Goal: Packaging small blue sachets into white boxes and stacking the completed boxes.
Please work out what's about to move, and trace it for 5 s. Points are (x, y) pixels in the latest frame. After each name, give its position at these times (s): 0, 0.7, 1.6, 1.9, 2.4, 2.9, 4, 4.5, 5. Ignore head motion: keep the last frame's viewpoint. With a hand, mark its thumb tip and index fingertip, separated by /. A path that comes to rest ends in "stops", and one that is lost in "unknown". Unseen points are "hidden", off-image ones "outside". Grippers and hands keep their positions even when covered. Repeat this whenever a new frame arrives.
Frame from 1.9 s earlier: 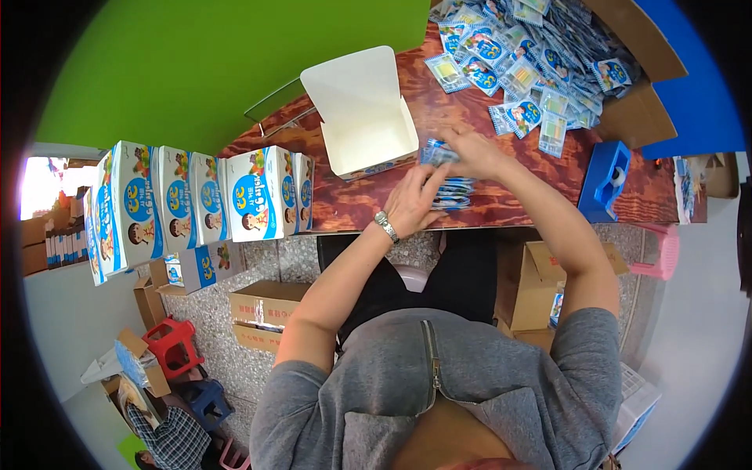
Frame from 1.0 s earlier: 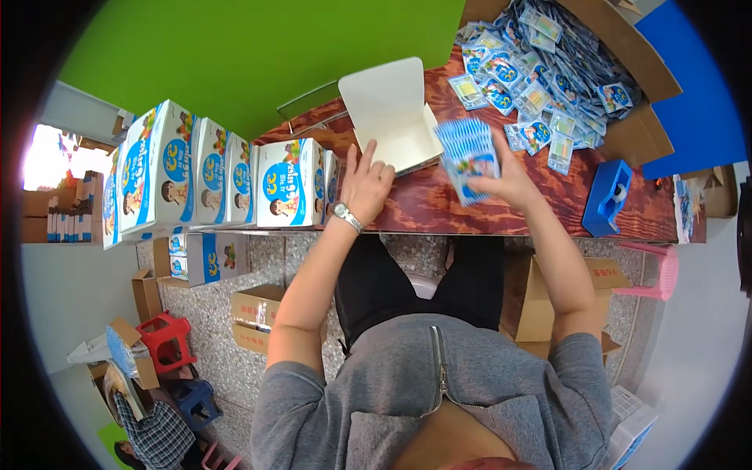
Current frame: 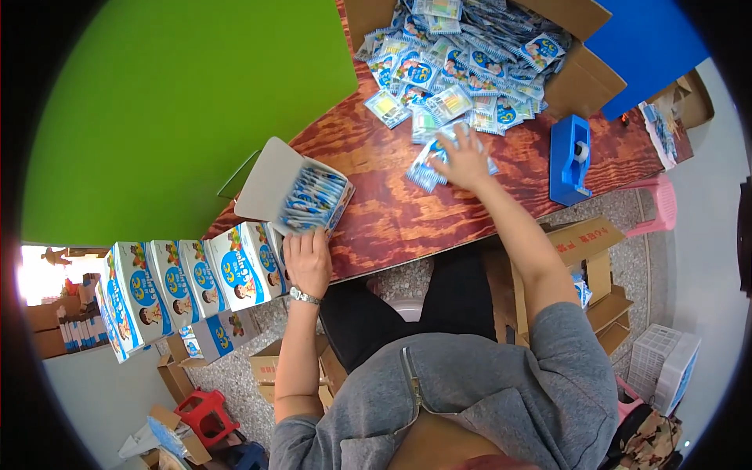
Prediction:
stack of blue sachets: (437, 162) (419, 198) (420, 205) (415, 170) (421, 175) (421, 202) (411, 235) stops
small bunch of blue sachets: hidden hidden hidden hidden hidden hidden (418, 125) (415, 121) (472, 139)
left hand: (323, 239)/(320, 226) (415, 233)/(418, 215) (389, 242)/(389, 235) (391, 243)/(392, 235) (406, 226)/(383, 195) (420, 213)/(404, 178) (408, 245)/(399, 228) stops
right hand: (432, 161)/(441, 134) (442, 171)/(463, 146) (431, 207)/(422, 205) (427, 180)/(421, 159) (437, 182)/(414, 156) (428, 199)/(413, 174) (438, 154)/(434, 116) (421, 132)/(428, 112) (475, 153)/(482, 125)

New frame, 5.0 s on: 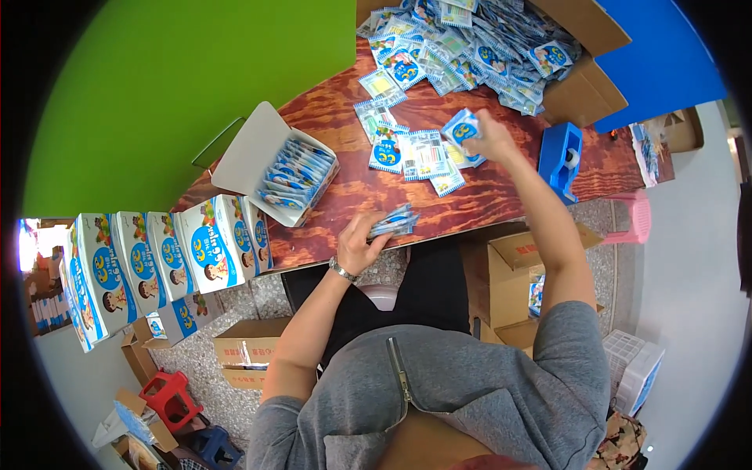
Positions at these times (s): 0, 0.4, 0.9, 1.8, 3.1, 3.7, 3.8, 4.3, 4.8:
small bunch of blue sachets: (463, 130) (474, 129) (426, 140) (393, 208) hidden hidden hidden hidden hidden
small bunch of pale blue sachets: hidden hidden hidden (444, 166) (430, 147) (398, 108) (391, 110) (391, 136) (375, 111)
right hand: (465, 144)/(475, 118) (480, 137)/(474, 107) (420, 155)/(444, 134) (394, 196)/(388, 173) (421, 152)/(448, 137) (388, 121)/(411, 108) (385, 118)/(405, 108) (388, 148)/(416, 132) (376, 123)/(400, 97)

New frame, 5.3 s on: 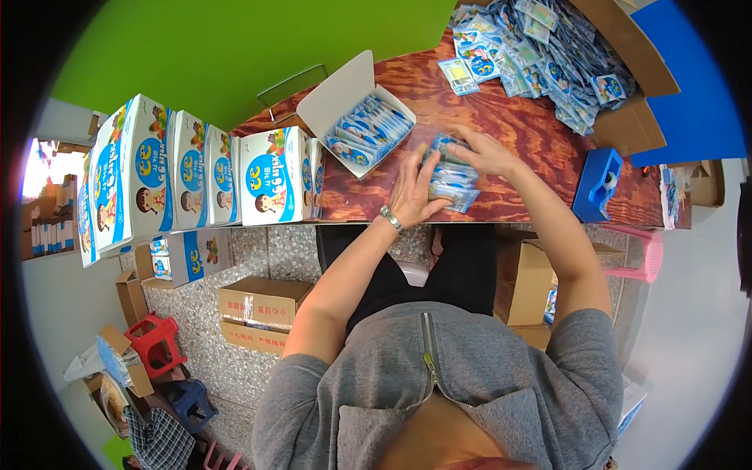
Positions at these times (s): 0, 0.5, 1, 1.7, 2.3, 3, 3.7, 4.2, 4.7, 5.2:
white printed box with hinged lid: (367, 132) (367, 132) (370, 131) (405, 139) (401, 136) (430, 177) (433, 187) (432, 190) (429, 187) (432, 183)
stack of blue sachets: (452, 186) (447, 186) (446, 131) (401, 130) (401, 134) (430, 171) hidden hidden hidden hidden
left hand: (446, 202)/(437, 152) (445, 198)/(438, 142) (383, 177)/(385, 170) (425, 186)/(413, 139) (439, 169)/(428, 134) (435, 226)/(469, 184) (431, 165)/(457, 175) (413, 207)/(398, 169) (406, 213)/(433, 173) (416, 216)/(424, 174)
right hand: (445, 160)/(441, 134) (447, 206)/(438, 152) (437, 156)/(456, 101) (388, 155)/(391, 111) (430, 120)/(428, 94) (481, 179)/(466, 173) (426, 184)/(398, 170) (430, 195)/(399, 169) (435, 222)/(427, 165) (435, 218)/(429, 179)

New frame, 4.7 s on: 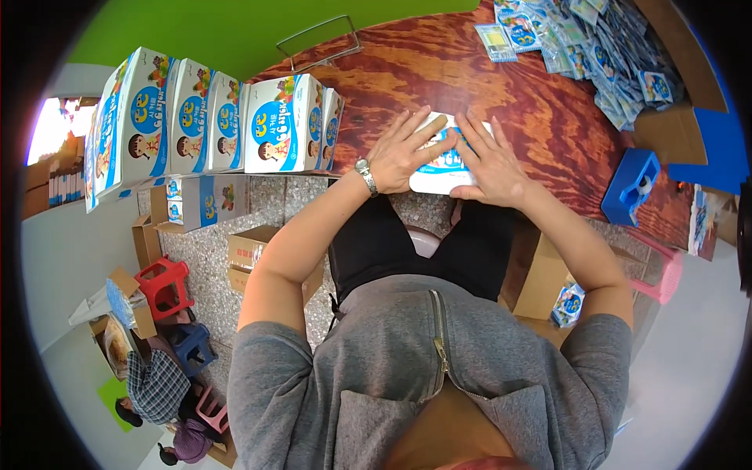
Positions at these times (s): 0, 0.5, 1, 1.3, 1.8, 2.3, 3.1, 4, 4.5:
white printed box with hinged lid: (450, 153) (454, 149) (455, 148) (454, 149) (453, 148) (455, 149) (456, 152) (453, 151) (466, 128)
left hand: (423, 177)/(456, 137) (433, 181)/(445, 137) (433, 179)/(445, 140) (430, 192)/(448, 140) (439, 168)/(407, 107) (441, 184)/(450, 144) (442, 186)/(452, 154) (430, 174)/(451, 157) (432, 148)/(459, 145)
right hand: (452, 190)/(451, 129) (453, 187)/(451, 144) (464, 184)/(450, 146) (462, 191)/(449, 147) (462, 183)/(448, 149) (467, 159)/(463, 121) (431, 127)/(429, 114) (434, 124)/(436, 114) (644, 213)/(642, 210)

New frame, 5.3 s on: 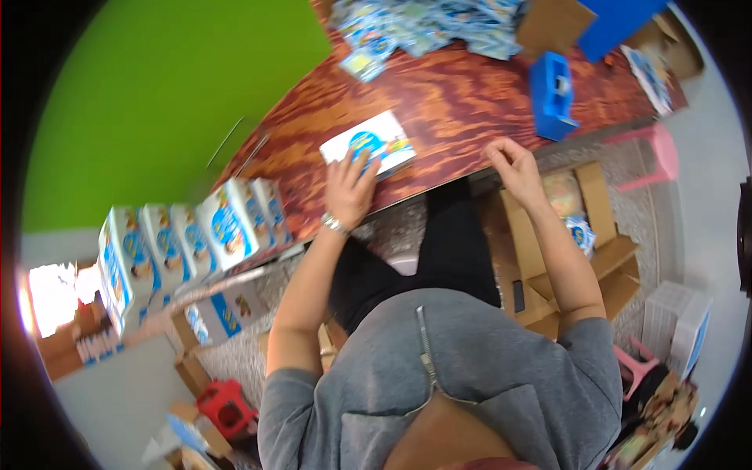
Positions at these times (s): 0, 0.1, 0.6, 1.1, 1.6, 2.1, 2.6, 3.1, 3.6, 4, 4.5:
white printed box with hinged lid: (368, 149) (368, 148) (367, 148) (371, 150) (320, 157) (207, 218) (202, 225) stops
blue sachet with yellow-green back: (363, 65) (363, 65) (363, 65) (363, 65) (363, 65) (363, 65) (350, 66) (351, 33) hidden hidden hidden
left hand: (370, 177)/(376, 160) (373, 177)/(376, 157) (372, 180)/(374, 157) (382, 184)/(379, 162) (354, 190)/(351, 171) (253, 235)/(234, 216) (345, 210)/(329, 184) (389, 126)/(370, 103) (400, 95)/(349, 82) (412, 109)/(358, 90) (415, 112)/(364, 95)
right hand: (490, 149)/(487, 154) (431, 161)/(429, 165) (378, 173)/(379, 181) (389, 178)/(398, 178) (366, 127)/(359, 112) (200, 171)/(205, 171) (337, 70)/(337, 61) outside unknown

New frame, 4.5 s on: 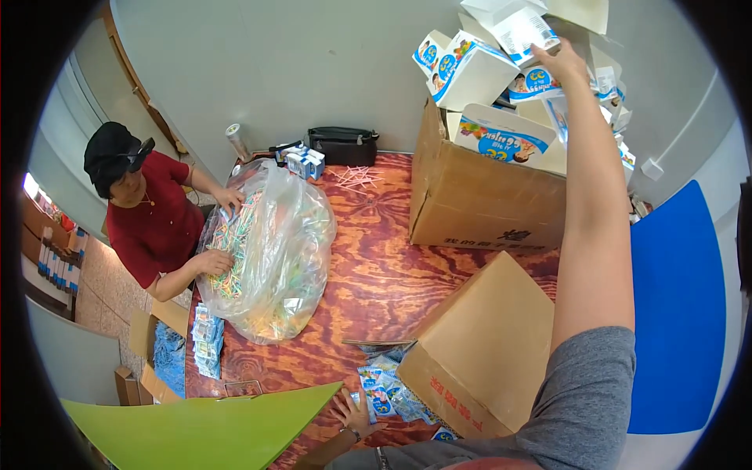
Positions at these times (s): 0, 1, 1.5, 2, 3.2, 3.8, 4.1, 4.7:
bunch of open white printed boxes: (529, 53) (539, 64) (534, 58) (547, 66) (640, 92) (415, 467) (343, 437) (302, 432)
right hand: (531, 49)/(558, 38) (576, 76)/(580, 70) (557, 50)/(571, 36) (571, 74)/(578, 77) (659, 100)/(657, 105) outside (385, 444)/(378, 431) (466, 337)/(465, 309)

